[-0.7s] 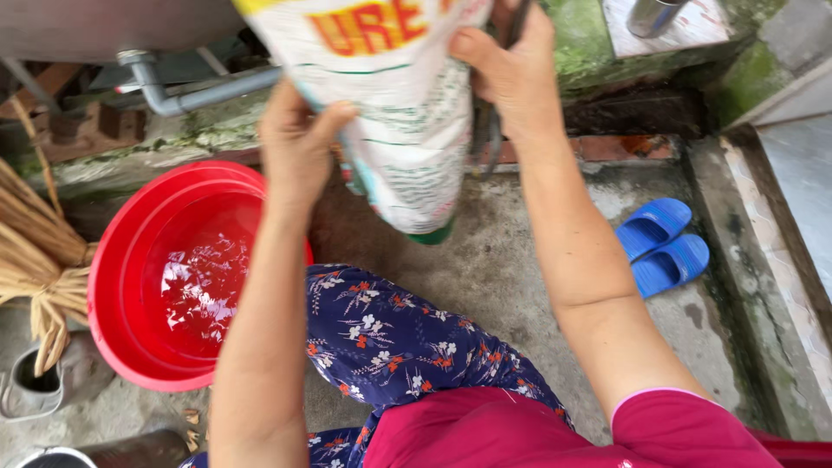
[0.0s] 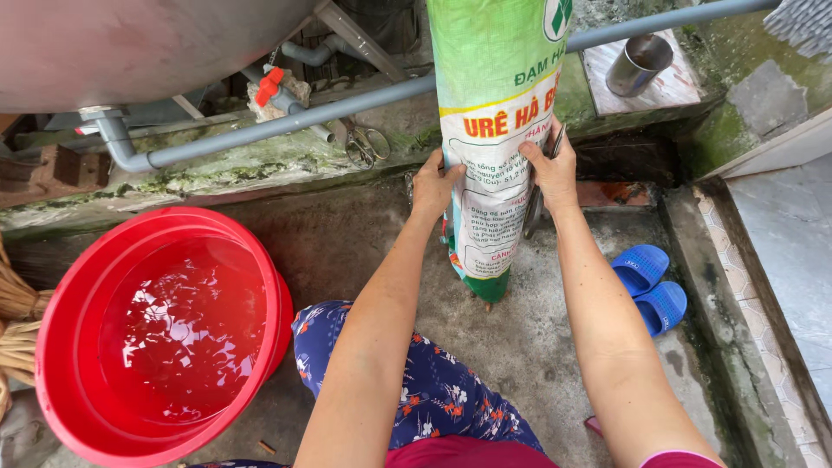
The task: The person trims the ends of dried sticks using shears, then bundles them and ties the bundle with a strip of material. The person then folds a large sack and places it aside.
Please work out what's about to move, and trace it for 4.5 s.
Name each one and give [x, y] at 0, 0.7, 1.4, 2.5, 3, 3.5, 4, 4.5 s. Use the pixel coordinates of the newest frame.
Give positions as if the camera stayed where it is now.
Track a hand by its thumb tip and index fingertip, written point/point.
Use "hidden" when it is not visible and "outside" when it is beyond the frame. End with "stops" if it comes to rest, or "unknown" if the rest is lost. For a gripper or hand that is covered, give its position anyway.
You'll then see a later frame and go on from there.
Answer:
rolled white and green sack: [498, 137] [484, 161] [496, 183] stops
dark metal shears: [538, 195] [524, 288] [532, 304] [372, 215] [413, 115] [385, 120] [385, 136] hidden
left hand: [466, 164]/[452, 143] [458, 173]/[438, 157] [456, 199]/[439, 185] [425, 241]/[366, 214] [377, 264]/[351, 249] [349, 261]/[338, 242] [299, 445]/[290, 424] outside
right hand: [519, 140]/[538, 102] [494, 228]/[554, 189] [525, 251]/[537, 232] [408, 231]/[391, 209] [414, 105]/[402, 96] [390, 122]/[377, 114] [275, 183]/[251, 180] outside

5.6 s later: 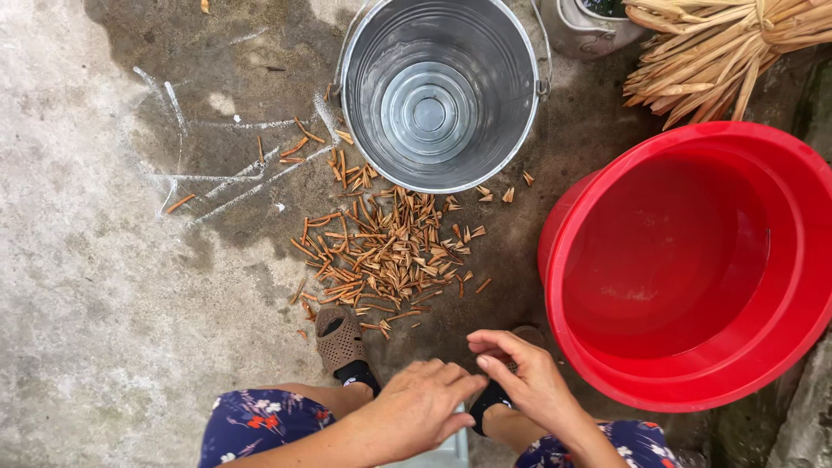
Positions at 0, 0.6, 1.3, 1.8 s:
shiny metal bucket: [437, 95] [437, 95] [437, 95] [471, 26]
left hand: [468, 427]/[481, 385] [498, 415]/[493, 400] [310, 459]/[369, 455] [340, 406]/[367, 402]
right hand: [485, 360]/[475, 338] [441, 316]/[435, 309] [457, 188]/[469, 209] [478, 138]/[471, 145]

